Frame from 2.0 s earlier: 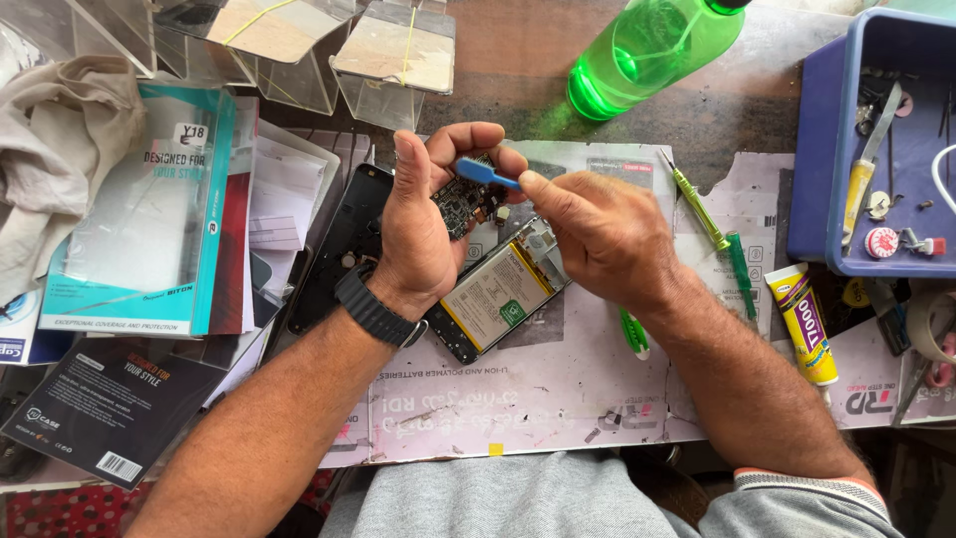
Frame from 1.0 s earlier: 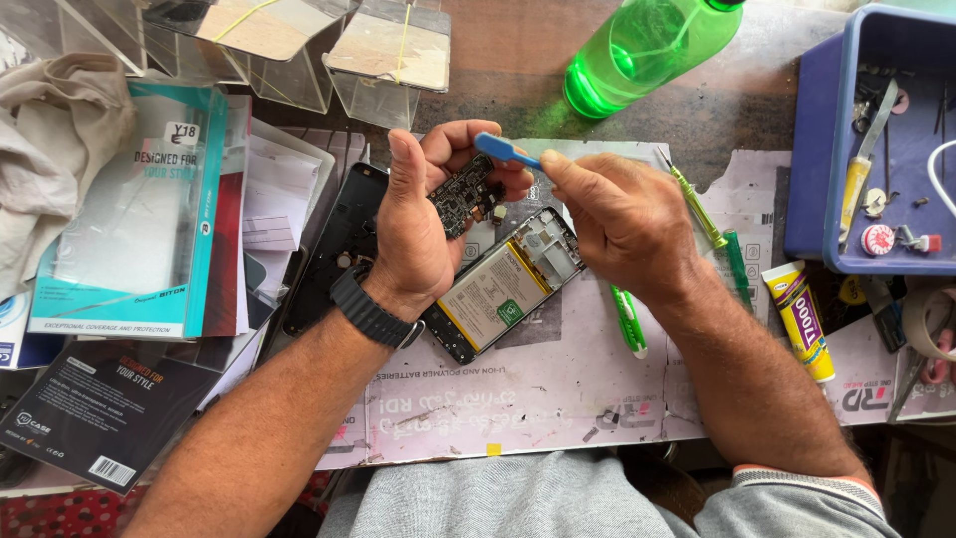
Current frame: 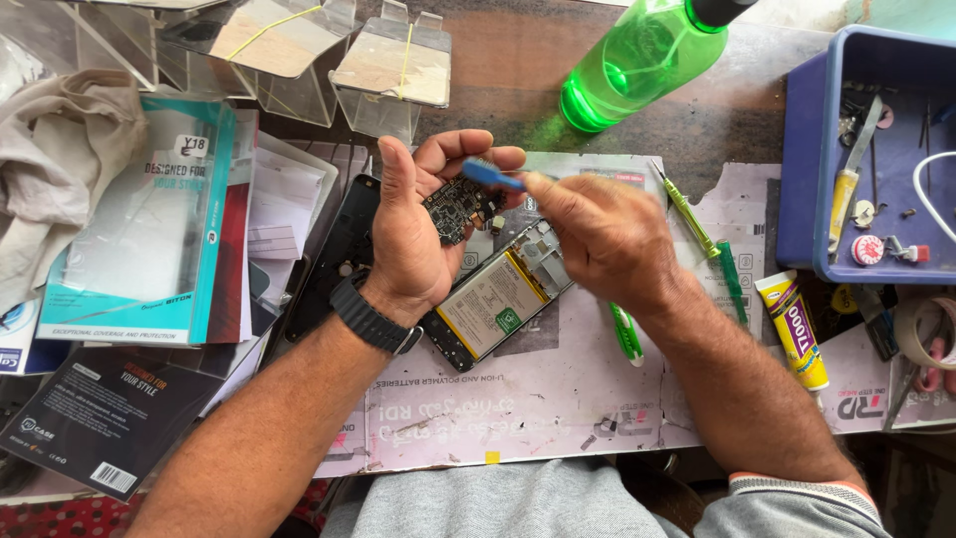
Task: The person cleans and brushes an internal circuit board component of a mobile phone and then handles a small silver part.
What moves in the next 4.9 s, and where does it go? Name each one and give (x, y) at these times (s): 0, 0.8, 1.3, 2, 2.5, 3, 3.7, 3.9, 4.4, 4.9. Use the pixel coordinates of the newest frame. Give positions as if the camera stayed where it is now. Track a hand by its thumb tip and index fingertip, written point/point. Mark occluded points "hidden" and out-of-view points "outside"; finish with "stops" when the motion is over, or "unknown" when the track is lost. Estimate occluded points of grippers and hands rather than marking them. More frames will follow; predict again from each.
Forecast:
blue toothbrush: (517, 184) (520, 181) (505, 196) (525, 175) (521, 177) (501, 196) (494, 203) (493, 205) (491, 205) (485, 227)
black phone circuit board: (460, 206) (458, 204) (456, 203) (458, 203) (456, 203) (453, 204) (454, 203) (454, 205) (451, 204) (444, 194)
left hand: (376, 140)/(486, 142) (376, 139)/(483, 139) (377, 144)/(483, 142) (382, 146)/(484, 141) (377, 144)/(483, 141) (381, 147)/(485, 139) (369, 152)/(488, 134) (367, 158)/(488, 133) (347, 161)/(488, 135) (314, 149)/(466, 131)
right hand: (555, 202)/(527, 174) (546, 204)/(532, 171) (541, 214)/(517, 187) (548, 202)/(536, 164) (543, 204)/(532, 167) (528, 221)/(511, 185) (525, 227)/(506, 192) (522, 228)/(506, 195) (518, 226)/(505, 192) (511, 243)/(501, 215)

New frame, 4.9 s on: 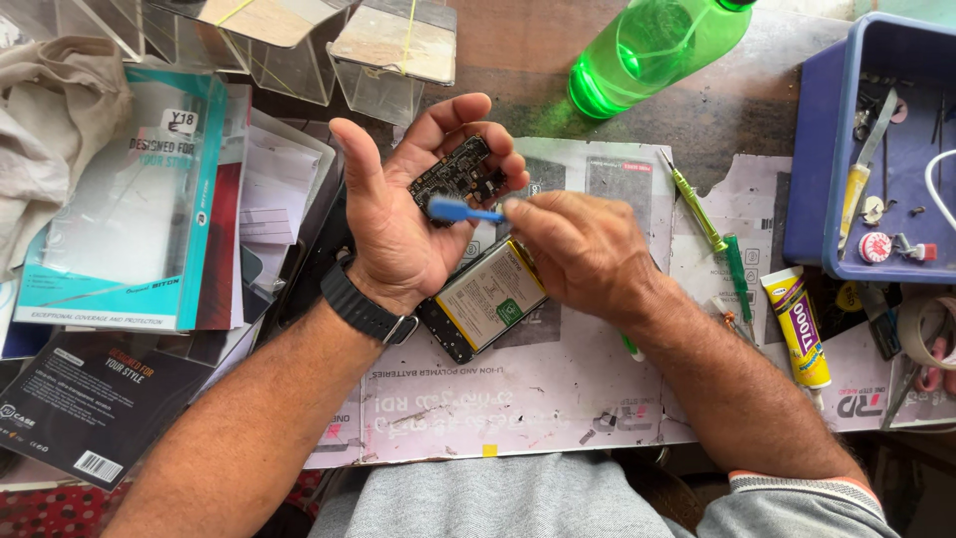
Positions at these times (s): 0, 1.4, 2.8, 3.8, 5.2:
blue toothbrush: (494, 217) (526, 165) (524, 176) (606, 135) (588, 154)
left hand: (319, 130)/(478, 115) (338, 125)/(480, 108) (336, 118)/(482, 105) (370, 128)/(474, 106) (404, 109)/(497, 115)
right hand: (521, 233)/(512, 205) (541, 192)/(545, 160) (540, 203)/(541, 171) (603, 148)/(610, 128) (552, 213)/(554, 188)

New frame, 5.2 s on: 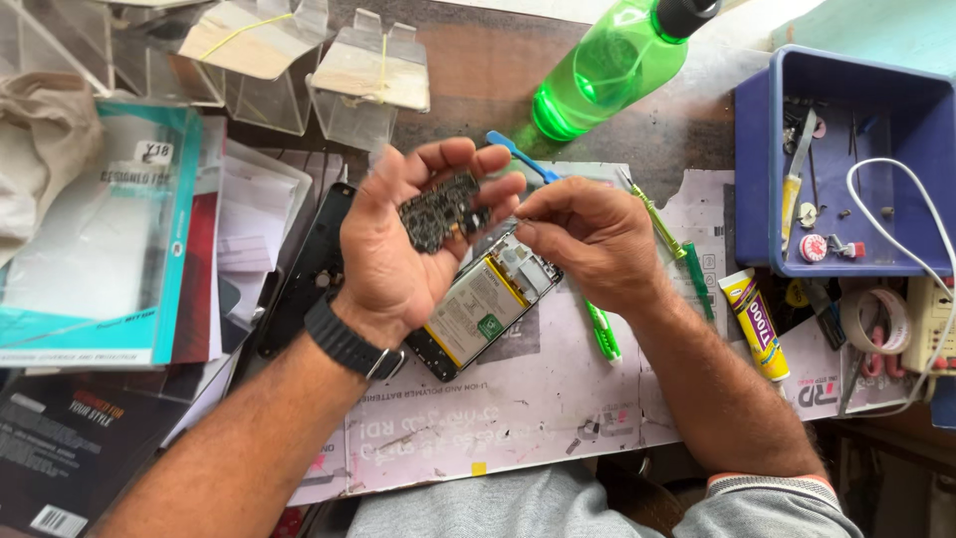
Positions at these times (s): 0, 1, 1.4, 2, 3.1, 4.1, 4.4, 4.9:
black phone circuit board: (441, 212) (450, 215) (453, 211) (475, 215) (462, 213) (463, 211) (464, 214) (472, 217)
small silver camera module: hidden (514, 201) (506, 216) (503, 225) (502, 230) (506, 223) (534, 200) (528, 210)
left hand: (380, 147)/(466, 149) (424, 197)/(477, 163) (433, 218)/(474, 163) (458, 218)/(490, 170) (483, 221)/(482, 206) (486, 220)/(482, 208) (483, 220)/(486, 202) (495, 231)/(498, 205)
right hand: (522, 236)/(522, 213) (529, 216)/(523, 194) (524, 228)/(512, 211) (521, 225)/(505, 227) (520, 242)/(506, 234) (523, 239)/(511, 225) (546, 216)/(539, 187) (539, 219)/(534, 203)

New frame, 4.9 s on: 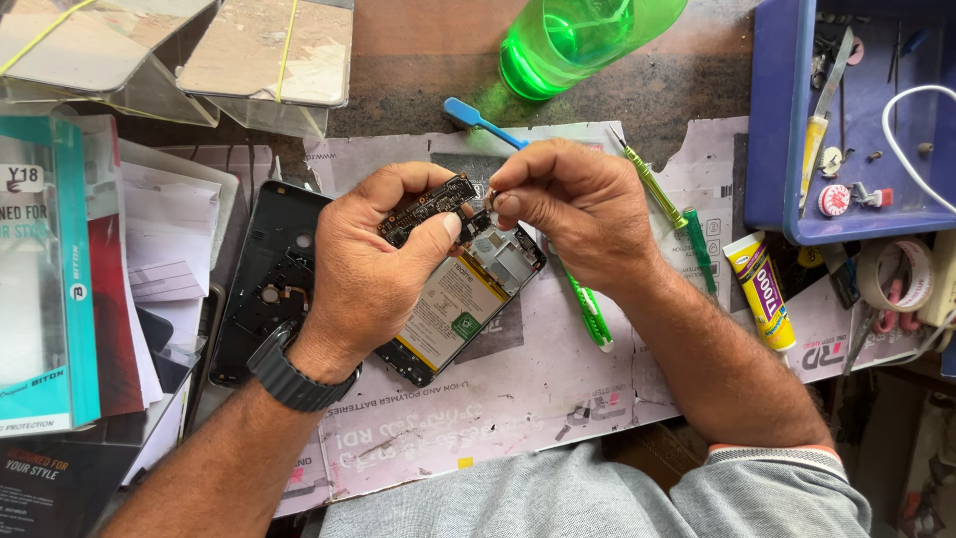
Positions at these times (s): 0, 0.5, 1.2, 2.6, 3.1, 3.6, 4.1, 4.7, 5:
black phone circuit board: (427, 209) (439, 153) (422, 215) (432, 231) (431, 232) stops
small silver camera module: (491, 199) (492, 135) (482, 214) (473, 233) (472, 236) (468, 240) (467, 244) stops
left hand: (455, 225)/(457, 193) (465, 167)/(468, 116) (446, 219)/(453, 187) (444, 236)/(436, 183) (443, 238)/(436, 185) (446, 243)/(437, 187) (442, 244)/(438, 189) (435, 243)/(439, 190) (442, 250)/(434, 188)
right hand: (507, 205)/(500, 187) (516, 144)/(502, 119) (506, 210)/(499, 189) (491, 228)/(497, 198) (489, 233)/(496, 202) (485, 238)/(494, 207) stops

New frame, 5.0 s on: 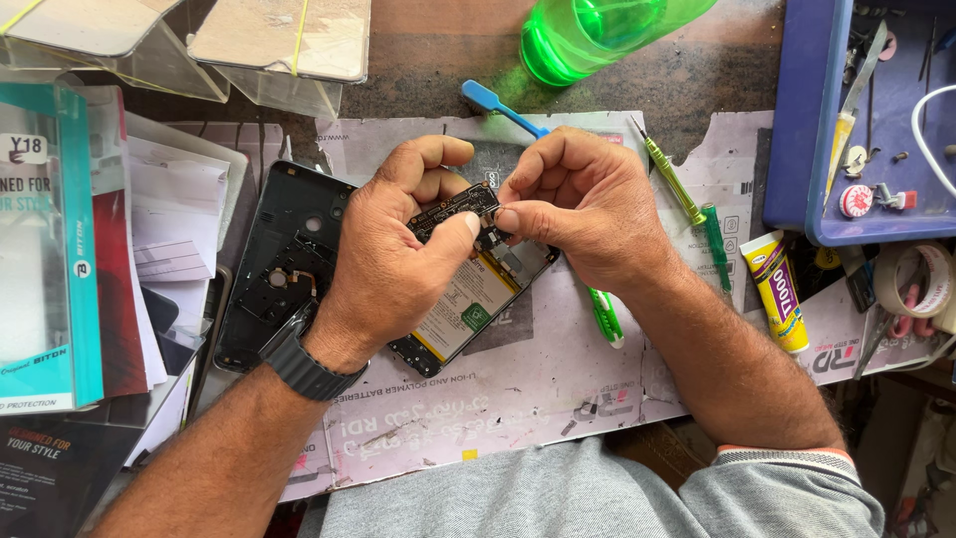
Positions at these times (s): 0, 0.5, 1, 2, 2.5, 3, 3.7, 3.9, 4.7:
right hand: (508, 218)/(520, 186) (504, 222)/(517, 190) (503, 223)/(517, 191) (502, 228)/(515, 193) (512, 221)/(512, 187) (496, 249)/(499, 192) (498, 253)/(498, 196) (497, 253)/(498, 197) (502, 230)/(505, 197)

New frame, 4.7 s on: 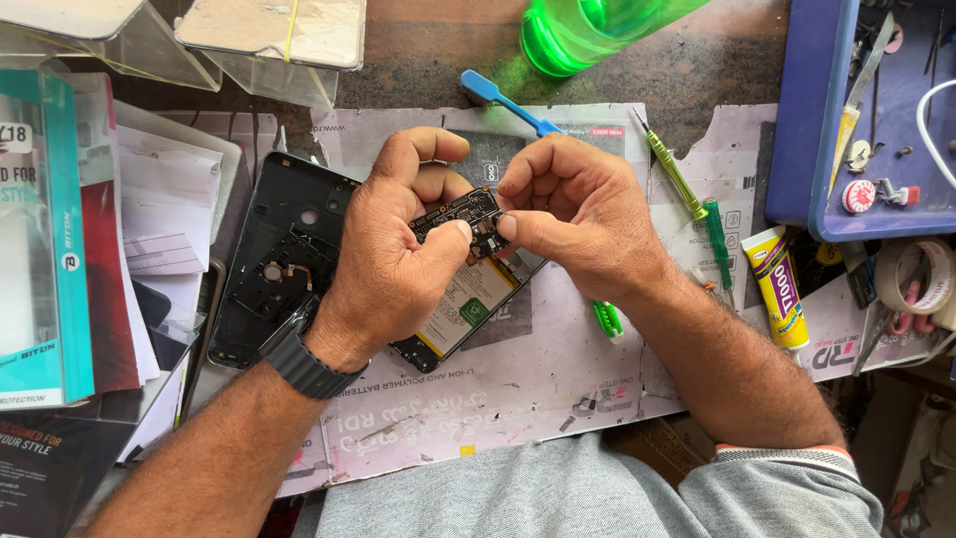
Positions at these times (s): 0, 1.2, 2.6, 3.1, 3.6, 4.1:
black phone circuit board: (460, 218) (463, 221) (509, 206) (505, 213) (500, 212) (492, 211)
small silver camera module: (485, 227) (497, 223) (528, 263) (514, 225) (502, 193) hidden
left hand: (457, 226)/(458, 153) (468, 224)/(466, 156) (490, 250)/(507, 239) (488, 225)/(487, 188) (488, 220)/(486, 195) (481, 217)/(475, 204)
right hand: (505, 227)/(508, 193) (499, 248)/(503, 189) (524, 230)/(556, 233) (512, 228)/(534, 200) (519, 220)/(521, 194) (509, 229)/(515, 215)

